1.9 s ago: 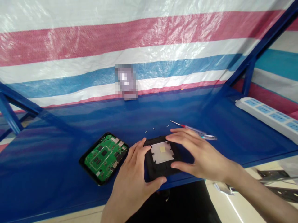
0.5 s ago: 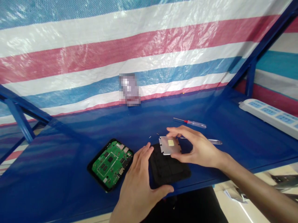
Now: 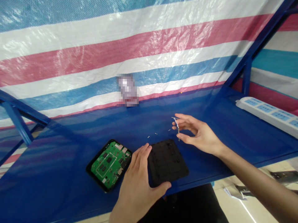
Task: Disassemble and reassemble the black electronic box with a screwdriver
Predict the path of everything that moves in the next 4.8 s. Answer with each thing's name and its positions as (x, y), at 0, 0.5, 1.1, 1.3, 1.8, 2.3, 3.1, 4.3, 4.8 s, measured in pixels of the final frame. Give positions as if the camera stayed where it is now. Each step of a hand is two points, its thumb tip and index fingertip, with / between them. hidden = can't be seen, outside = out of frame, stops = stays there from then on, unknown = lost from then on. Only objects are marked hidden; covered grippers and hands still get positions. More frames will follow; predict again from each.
silver metal plate with yellow pad: (177, 128) (178, 130) (184, 136) (183, 137) (194, 127) (216, 119) (167, 161) (164, 162) (155, 167)
black plastic box cover: (168, 162) (163, 162) (172, 153) (170, 164) (167, 171) (162, 168) (168, 166) stops
left hand: (159, 175)/(151, 146) (159, 174)/(142, 140) (170, 166)/(155, 128) (166, 175)/(150, 139) (157, 186)/(144, 155) (151, 182)/(144, 153) (158, 169)/(155, 153) (153, 162)/(155, 151) (168, 168)/(160, 149)
right hand: (176, 135)/(174, 116) (177, 138)/(179, 122) (186, 143)/(185, 128) (185, 144)/(185, 130) (193, 134)/(200, 124) (220, 120)/(217, 112) (169, 163)/(162, 136) (173, 169)/(165, 136) (169, 169)/(164, 142)

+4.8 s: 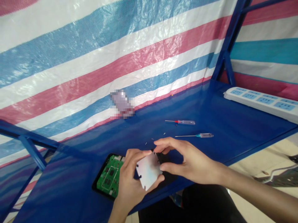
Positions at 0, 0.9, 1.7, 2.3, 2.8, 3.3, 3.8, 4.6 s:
silver metal plate with yellow pad: (149, 171) (159, 161) (149, 167) (154, 164) (155, 164) stops
screwdriver with red collar and clear handle: (180, 122) (180, 122) (180, 122) (180, 122) (180, 122) (180, 122) (178, 122) (185, 101)
left hand: (161, 170)/(151, 154) (153, 165)/(151, 153) (154, 174)/(142, 157) (151, 171)/(149, 158) (151, 172)/(150, 158) (151, 171)/(150, 158) (154, 180)/(151, 156) (154, 184)/(148, 158)
right hand: (160, 170)/(153, 147) (164, 160)/(160, 144) (156, 178)/(152, 159) (163, 172)/(151, 151) (162, 175)/(150, 152) (162, 173)/(150, 152) (176, 126)/(173, 121) (192, 94)/(191, 96)

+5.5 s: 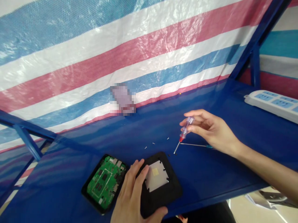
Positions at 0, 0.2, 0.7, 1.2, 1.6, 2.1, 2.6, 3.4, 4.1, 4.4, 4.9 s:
screwdriver with red collar and clear handle: (183, 134) (179, 136) (179, 139) (163, 147) (153, 153) (153, 152) (155, 151) (156, 152) (158, 153) stops
left hand: (150, 200)/(147, 166) (150, 200)/(148, 166) (152, 200)/(149, 168) (155, 204)/(147, 167) (148, 190)/(142, 172) (144, 184)/(142, 175) (142, 183)/(141, 175) (144, 185)/(147, 178) (146, 185)/(148, 176) (148, 186)/(151, 176) (146, 184)/(149, 174)
right hand: (186, 127)/(186, 116) (181, 132)/(182, 122) (180, 133)/(181, 123) (162, 139)/(165, 128) (151, 147)/(155, 136) (149, 147)/(153, 136) (152, 144)/(156, 134) (153, 145)/(158, 135) (156, 147)/(161, 137) (156, 147)/(162, 138) (156, 146)/(163, 138)

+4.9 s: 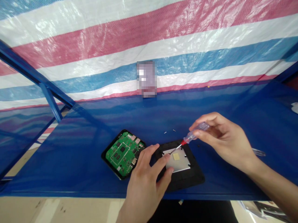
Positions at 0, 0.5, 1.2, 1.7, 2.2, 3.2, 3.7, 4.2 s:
screwdriver with red collar and clear handle: (187, 139) (187, 139) (188, 141) (188, 140) (187, 140) (199, 134) (195, 135) (197, 135)
left hand: (166, 165)/(169, 157) (166, 165)/(170, 152) (167, 163)/(169, 152) (166, 163)/(169, 153) (166, 163)/(168, 154) (167, 166)/(165, 150) stops
right hand: (192, 131)/(199, 125) (193, 131)/(198, 124) (193, 132)/(199, 127) (194, 132)/(201, 127) (193, 132)/(199, 127) (204, 128)/(209, 112) (199, 130)/(203, 113) (200, 130)/(203, 114)

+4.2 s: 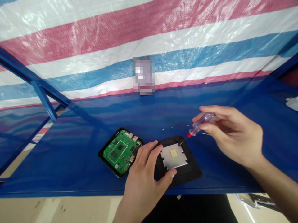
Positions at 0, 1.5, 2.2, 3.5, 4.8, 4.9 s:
screwdriver with red collar and clear handle: (193, 131) (185, 134) (191, 135) (189, 137) (191, 135) (191, 134)
left hand: (165, 164)/(163, 148) (170, 181)/(162, 143) (169, 180)/(163, 144) stops
right hand: (197, 126)/(200, 109) (192, 133)/(181, 128) (196, 139)/(202, 130) (188, 139)/(188, 130) (193, 134)/(186, 125) (192, 134)/(188, 119)

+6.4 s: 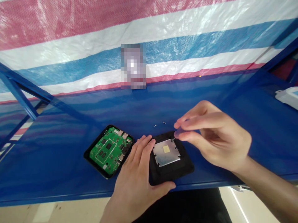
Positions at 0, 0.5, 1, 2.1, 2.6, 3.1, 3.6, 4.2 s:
screwdriver with red collar and clear handle: (178, 133) (180, 133) (178, 133) (179, 131) (178, 133) (195, 119) (217, 119) (213, 122)
right hand: (179, 136)/(182, 124) (182, 137)/(181, 129) (185, 134)/(176, 127) (180, 135)/(180, 120) (178, 134)/(178, 125) (202, 113)/(214, 100) (221, 112)/(236, 96) (217, 115)/(229, 102)

